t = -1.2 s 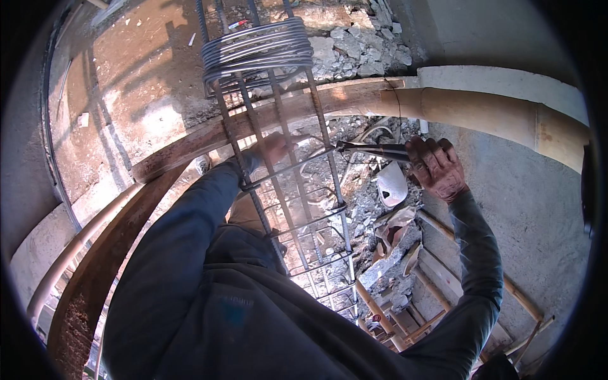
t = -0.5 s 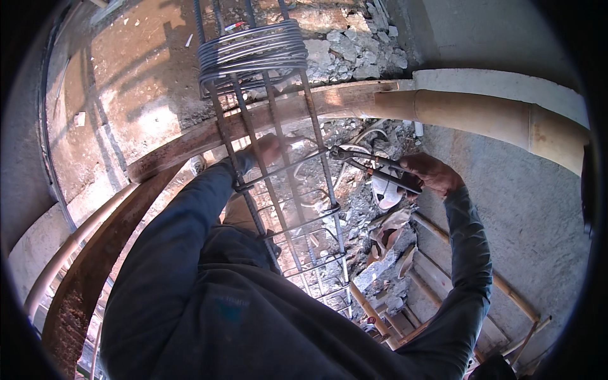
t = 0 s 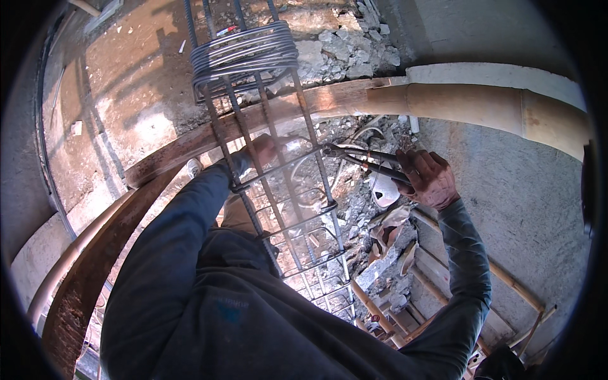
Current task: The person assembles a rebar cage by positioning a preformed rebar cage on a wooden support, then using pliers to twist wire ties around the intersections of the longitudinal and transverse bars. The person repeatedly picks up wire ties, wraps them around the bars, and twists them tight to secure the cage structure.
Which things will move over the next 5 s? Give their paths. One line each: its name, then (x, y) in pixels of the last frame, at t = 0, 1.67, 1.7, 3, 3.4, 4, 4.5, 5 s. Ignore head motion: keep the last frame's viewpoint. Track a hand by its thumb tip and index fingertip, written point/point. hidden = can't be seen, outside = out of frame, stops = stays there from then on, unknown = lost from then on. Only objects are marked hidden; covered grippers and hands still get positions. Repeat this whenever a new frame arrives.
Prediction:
long steel pliers: (365, 160) (215, 289) (219, 291) (289, 255) (268, 249) stops
thin wire tie: hidden hidden hidden hidden hidden (238, 164) (243, 164) (277, 240)
left hand: (281, 151)/(286, 146) (213, 280)/(223, 270) (215, 285)/(225, 275) (193, 123)/(196, 109) (236, 171)/(247, 155) (239, 171)/(250, 150) (241, 172)/(252, 155) (286, 271)/(305, 261)
right hand: (402, 176)/(400, 151) (207, 291)/(205, 280) (207, 291)/(204, 280) (273, 246)/(271, 243) (247, 234)/(259, 239) (237, 167)/(235, 164) (241, 163)/(246, 160) (187, 219)/(239, 150)

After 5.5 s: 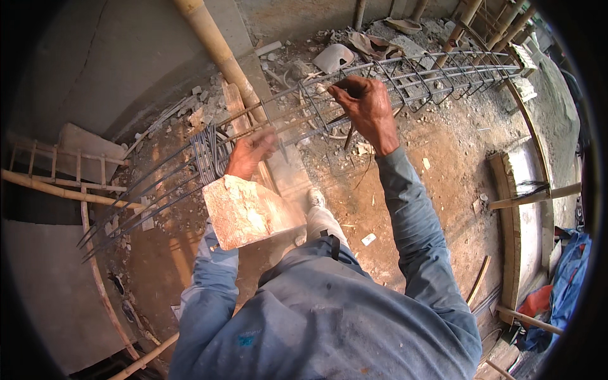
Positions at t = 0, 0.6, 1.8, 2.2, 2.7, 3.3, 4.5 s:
thin wire tie: (325, 88) (286, 151) (284, 159) (282, 157) stops
left hand: (271, 137)/(273, 132) (278, 160)/(269, 156) (279, 176)/(282, 163) (275, 156)/(283, 161) (276, 163)/(275, 161) (275, 159)/(262, 148) (273, 163)/(270, 162)
right hand: (330, 88)/(334, 89) (291, 144)/(294, 145) (288, 159)/(286, 150) (281, 169)/(286, 151) (291, 152)/(288, 156) (287, 165)/(278, 152) (279, 147)/(282, 147)

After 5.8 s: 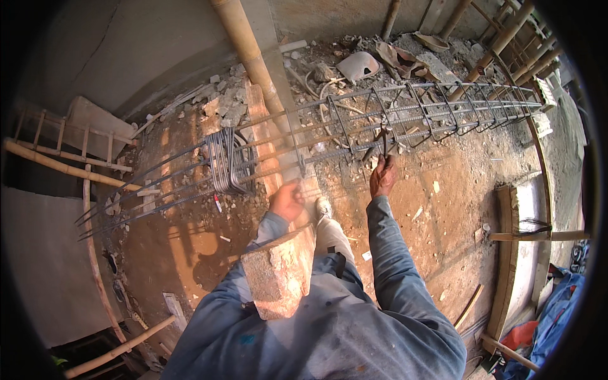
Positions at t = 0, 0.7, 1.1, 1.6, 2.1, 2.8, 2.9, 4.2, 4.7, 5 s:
long steel pliers: (382, 144) (344, 201) (326, 201) (319, 187) (312, 187) (313, 198) (316, 199) (318, 198) (318, 197) (314, 190)
left hand: (295, 182)/(299, 180) (297, 153)/(292, 151) (298, 157)/(291, 159) (299, 156)/(291, 158) (299, 158)/(289, 159) (300, 161)/(290, 164) (300, 160)/(290, 163) (296, 162)/(291, 160) stops
right hand: (381, 156)/(383, 159) (335, 200)/(328, 196) (320, 206)/(318, 207) (319, 198)/(321, 198) (309, 199)/(313, 196) (299, 212)/(302, 204) (307, 213)/(305, 202) (315, 212)/(312, 207) (314, 211)/(315, 213) (313, 204)/(318, 205)

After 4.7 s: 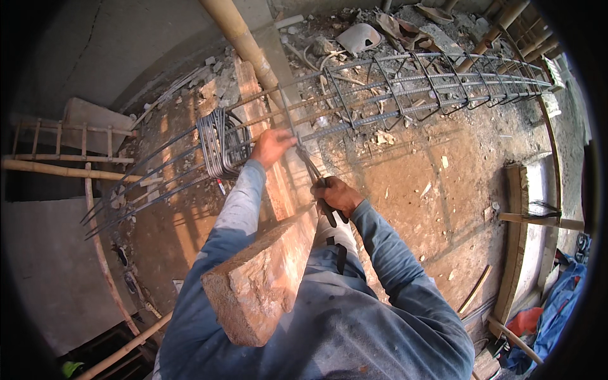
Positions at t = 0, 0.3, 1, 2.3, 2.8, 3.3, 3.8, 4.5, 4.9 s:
long steel pliers: (316, 179) (312, 172) (315, 177) (317, 168) (317, 169) (312, 169) (320, 178) (334, 146) (324, 175)
left hand: (294, 139)/(289, 137) (293, 138)/(288, 134) (292, 134)/(287, 130) (296, 149)/(289, 140) (295, 152)/(290, 142) (290, 152)/(288, 143) (295, 151)/(288, 142) stops
right hand: (315, 192)/(316, 194) (314, 184)/(320, 185) (311, 194)/(310, 193) (320, 185)/(325, 182) (319, 177)/(324, 178) (311, 176)/(314, 169) (316, 188)/(312, 191) (357, 144)/(355, 134) (329, 194)/(327, 195)

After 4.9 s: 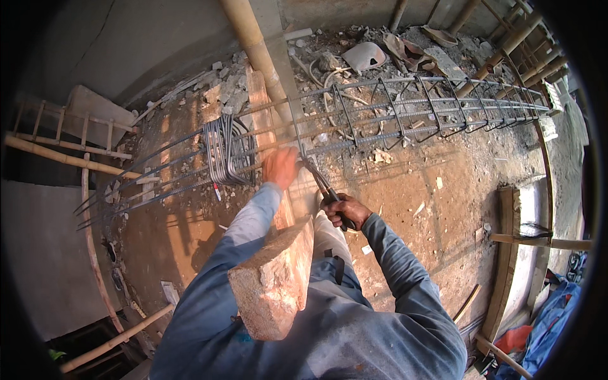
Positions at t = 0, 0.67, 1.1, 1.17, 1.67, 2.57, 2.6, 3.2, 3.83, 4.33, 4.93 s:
long steel pliers: (325, 188) (321, 187) (315, 186) (316, 188) (318, 192) (315, 188) (316, 187) (316, 187) (314, 193) (318, 190) (321, 190)
left hand: (300, 164)/(294, 154) (301, 164)/(293, 153) (298, 165)/(293, 153) (298, 164)/(293, 154) (297, 162)/(292, 152) (296, 127)/(296, 110) (297, 124)/(297, 108) stops
right hand: (328, 207)/(326, 208) (320, 200)/(325, 202) (315, 198)/(317, 199) (315, 198)/(317, 198) (316, 208)/(316, 206) (327, 215)/(334, 195) (326, 216)/(333, 196) (325, 205)/(330, 190) (314, 215)/(309, 214) (317, 215)/(321, 205) (330, 199)/(316, 207)

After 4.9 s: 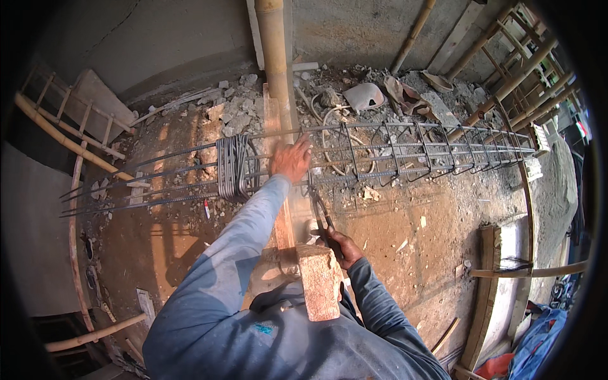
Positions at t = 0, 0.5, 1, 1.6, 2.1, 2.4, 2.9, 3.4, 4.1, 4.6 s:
long steel pliers: (322, 217) (327, 220) (286, 247) (234, 278) (186, 247) (177, 215) (166, 172) (179, 158) (181, 164) (179, 163)
left hand: (307, 152)/(307, 140) (311, 154)/(310, 140) (293, 154)/(300, 150) (227, 264)/(243, 265) (183, 233)/(194, 235) (175, 205)/(185, 206) (171, 166)/(179, 167) (184, 160)/(184, 163) stops
right hand: (331, 226)/(316, 232) (335, 237)/(330, 234) (352, 292)/(359, 282) (224, 294)/(232, 273) (253, 169)/(263, 166) (258, 176)/(264, 176) (215, 208)/(219, 214) (212, 182)/(217, 174) (227, 198)/(232, 209) (261, 161)/(277, 157)

